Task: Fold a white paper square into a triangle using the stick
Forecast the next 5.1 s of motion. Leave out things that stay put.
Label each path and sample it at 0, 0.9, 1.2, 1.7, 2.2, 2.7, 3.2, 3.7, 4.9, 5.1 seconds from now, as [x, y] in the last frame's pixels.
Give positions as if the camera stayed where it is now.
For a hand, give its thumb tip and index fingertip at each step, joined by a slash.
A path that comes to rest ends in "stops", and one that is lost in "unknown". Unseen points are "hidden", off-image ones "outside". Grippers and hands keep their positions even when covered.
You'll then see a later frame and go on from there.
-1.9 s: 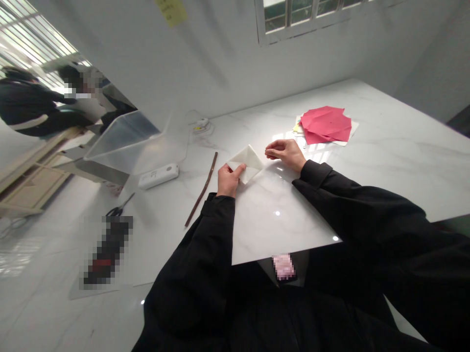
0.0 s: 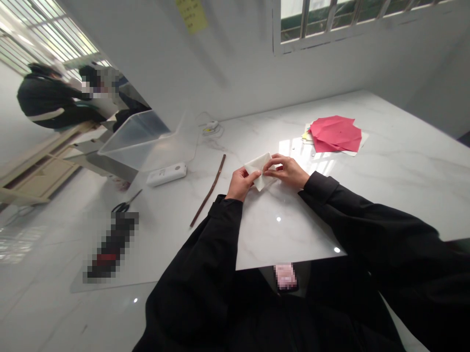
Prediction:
white folded paper: [261, 170] [261, 171] [261, 170] [261, 169] [261, 172] [261, 173] [262, 173] [260, 169] [279, 151] [280, 152]
brown wooden stick: [211, 192] [211, 192] [211, 192] [211, 192] [211, 192] [211, 192] [211, 192] [211, 192] [236, 170] [247, 174]
left hand: [264, 172]/[260, 169] [265, 173]/[262, 169] [264, 172]/[262, 168] [263, 170]/[260, 167] [265, 171]/[261, 170] [264, 171]/[260, 170] [264, 170]/[260, 171] [263, 171]/[258, 167] [250, 149]/[251, 147] [262, 155]/[265, 152]
right hand: [263, 173]/[263, 172] [261, 173]/[265, 174] [261, 171]/[266, 173] [261, 171]/[263, 155] [261, 172]/[263, 168] [262, 171]/[263, 168] [261, 171]/[265, 169] [261, 169]/[264, 167] [280, 152]/[274, 150] [280, 155]/[277, 154]

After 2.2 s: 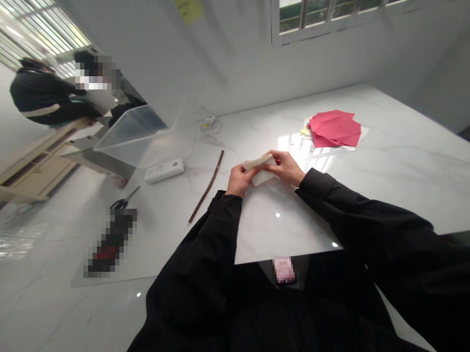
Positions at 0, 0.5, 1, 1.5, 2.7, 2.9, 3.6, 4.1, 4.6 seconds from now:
white folded paper: [259, 167] [259, 169] [260, 169] [258, 165] [277, 146] [278, 147] [280, 150] [274, 148] [276, 142]
brown wooden stick: [209, 187] [209, 187] [209, 187] [209, 187] [234, 165] [245, 168] [247, 168] [243, 173] [248, 185]
left hand: [263, 166]/[259, 165] [262, 166]/[258, 166] [262, 166]/[258, 166] [261, 166]/[256, 162] [248, 144]/[249, 142] [260, 150]/[263, 147] [265, 154]/[266, 151] [265, 154]/[264, 153] [272, 155]/[270, 153]
right hand: [259, 167]/[261, 164] [260, 167]/[261, 164] [259, 167]/[263, 164] [259, 164]/[262, 162] [278, 147]/[272, 145] [278, 150]/[275, 149] [275, 153]/[278, 149] [275, 149]/[276, 146] [278, 143]/[278, 134]

